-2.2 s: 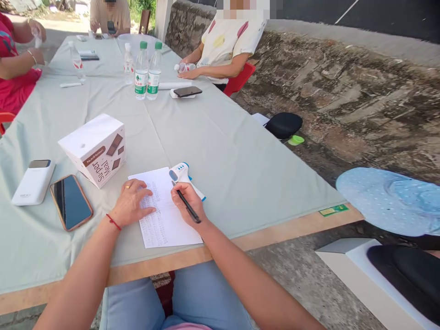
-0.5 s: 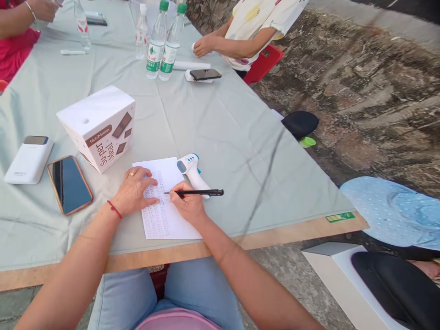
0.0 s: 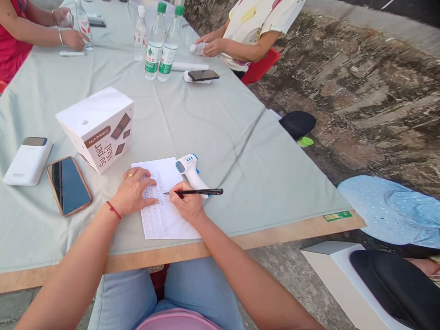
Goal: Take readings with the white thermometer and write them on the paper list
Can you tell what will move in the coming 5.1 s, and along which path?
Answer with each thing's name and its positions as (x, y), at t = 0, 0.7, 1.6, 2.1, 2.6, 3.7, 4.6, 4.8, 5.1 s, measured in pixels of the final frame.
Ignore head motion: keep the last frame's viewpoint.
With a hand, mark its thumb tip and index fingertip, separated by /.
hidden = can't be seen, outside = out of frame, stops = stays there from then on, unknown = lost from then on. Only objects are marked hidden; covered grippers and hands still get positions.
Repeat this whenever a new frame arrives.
black pen: (194, 192) (194, 192) (202, 198) (170, 196) stops
white and blue infrared thermometer: (192, 172) (192, 172) (192, 172) (186, 164) (189, 159) (158, 181) stops
white Super Meal box: (98, 129) (98, 129) (98, 129) (90, 132) hidden (130, 146) stops
left hand: (156, 202)/(155, 187) (156, 202)/(155, 186) (156, 198)/(154, 184) (110, 158)/(65, 141) unknown
right hand: (171, 193)/(173, 196) (172, 193)/(173, 196) (179, 186)/(176, 186) (185, 179)/(174, 171) (186, 172)/(190, 162) (153, 186)/(150, 195) (150, 186)/(149, 196) (151, 185)/(151, 194) (152, 184)/(153, 192)

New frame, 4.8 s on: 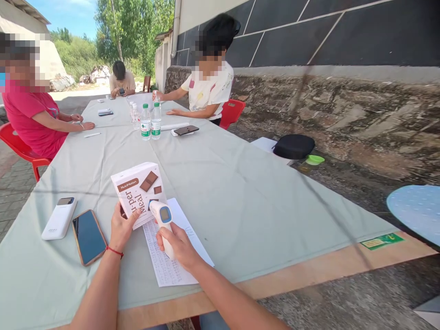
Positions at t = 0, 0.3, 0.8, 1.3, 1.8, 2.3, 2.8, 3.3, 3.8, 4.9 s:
black pen: (178, 237) (178, 237) (178, 237) (178, 237) (178, 237) (183, 237) (202, 238) (201, 236) (197, 239) (197, 240)
white and blue infrared thermometer: (163, 223) (162, 222) (181, 214) (192, 197) (194, 205) (197, 211) stops
white Super Meal box: (138, 194) (138, 194) (113, 185) (113, 188) (117, 187) stops
left hand: (140, 209)/(130, 201) (139, 207)/(130, 202) (123, 203)/(104, 198) (128, 210)/(107, 202) (153, 222)/(151, 214) (168, 245)/(162, 223) (159, 232)/(157, 217) (168, 244)/(165, 227) stops
right hand: (158, 227)/(161, 236) (159, 226)/(162, 234) (176, 221)/(178, 227) (189, 207)/(187, 204) (193, 212)/(197, 204) (181, 228)/(171, 221) (188, 224)/(179, 221) (178, 235)/(180, 238) (176, 237)/(178, 241) (177, 238)/(178, 242)

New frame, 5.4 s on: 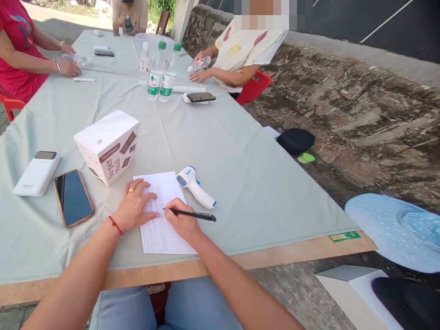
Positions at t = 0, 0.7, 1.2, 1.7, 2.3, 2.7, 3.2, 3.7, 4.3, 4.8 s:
black pen: (190, 214) (191, 214) (188, 220) (210, 200) stops
white and blue infrared thermometer: (195, 186) (195, 186) (195, 186) (186, 180) (153, 192) (156, 190) (158, 192) (176, 188) (210, 191) (188, 178)
white Super Meal box: (109, 147) (109, 147) (109, 147) (106, 145) (130, 155) (132, 152) (133, 154) (117, 145) (96, 138) (99, 147)
left hand: (156, 215)/(156, 199) (157, 215)/(156, 199) (150, 197)/(149, 187) (115, 170)/(90, 157) (124, 168)/(120, 164) (128, 168)/(122, 163) (130, 170)/(123, 163) (118, 163)/(102, 156) (109, 167)/(63, 153) (134, 179)/(132, 167)
right hand: (168, 209)/(169, 213) (170, 210)/(171, 213) (176, 199)/(169, 196) (185, 190)/(190, 181) (144, 198)/(145, 203) (146, 196)/(145, 200) (149, 197)/(146, 201) (168, 195)/(166, 196) (201, 197)/(195, 199) (190, 186)/(190, 180)

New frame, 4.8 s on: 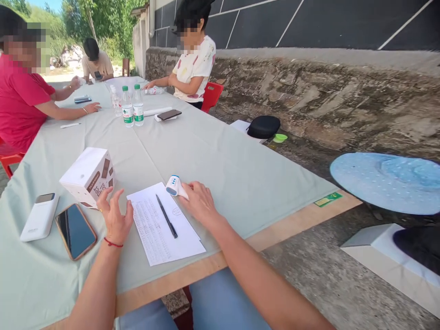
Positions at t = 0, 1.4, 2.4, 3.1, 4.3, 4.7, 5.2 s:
black pen: (166, 216) (195, 220) (188, 220) (188, 219) (188, 219) (190, 218) (164, 220)
white and blue infrared thermometer: (177, 188) (182, 197) stops
left hand: (128, 202)/(124, 191) (157, 226)/(151, 214) (158, 226)/(151, 213) (158, 226)/(151, 214) (158, 226)/(151, 214) (158, 227)/(151, 214) (110, 200)/(76, 198)
right hand: (182, 195)/(180, 190) (169, 221)/(168, 219) (167, 224)/(168, 227) (168, 224)/(169, 226) (170, 222)/(170, 224) (170, 220)/(171, 223) (175, 205)/(160, 199)

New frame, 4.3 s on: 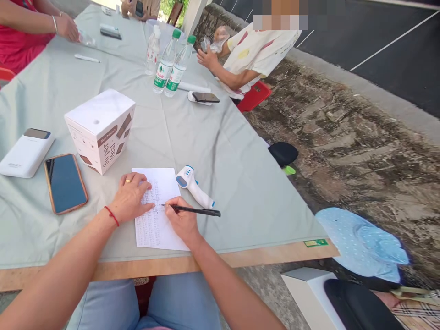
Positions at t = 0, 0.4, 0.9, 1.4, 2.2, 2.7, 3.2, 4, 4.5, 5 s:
black pen: (192, 210) (194, 210) (164, 203) (164, 203) (164, 203) (164, 203) (164, 203) (164, 203) (164, 203) (193, 194)
white and blue infrared thermometer: (193, 187) (193, 187) (193, 187) (184, 179) (159, 193) (161, 195) (162, 197) (248, 196) (196, 178) (190, 192)
white Super Meal box: (101, 130) (101, 130) (101, 130) (97, 130) (136, 150) (139, 151) (139, 151) (93, 127) (102, 132) (102, 132)
left hand: (151, 205)/(149, 191) (151, 205)/(148, 191) (114, 160)/(74, 140) (106, 153)/(81, 144) (127, 162)/(120, 156) (130, 165)/(121, 156) (130, 165)/(121, 156) (106, 158)/(68, 138) (140, 184)/(143, 179) (148, 196)/(148, 188)
right hand: (168, 206)/(166, 208) (169, 204)/(168, 207) (179, 191)/(164, 179) (184, 188)/(187, 183) (149, 195)/(148, 202) (150, 197)/(148, 203) (150, 196)/(147, 198) (208, 195)/(201, 200) (186, 189)/(181, 179) (183, 196)/(184, 198)

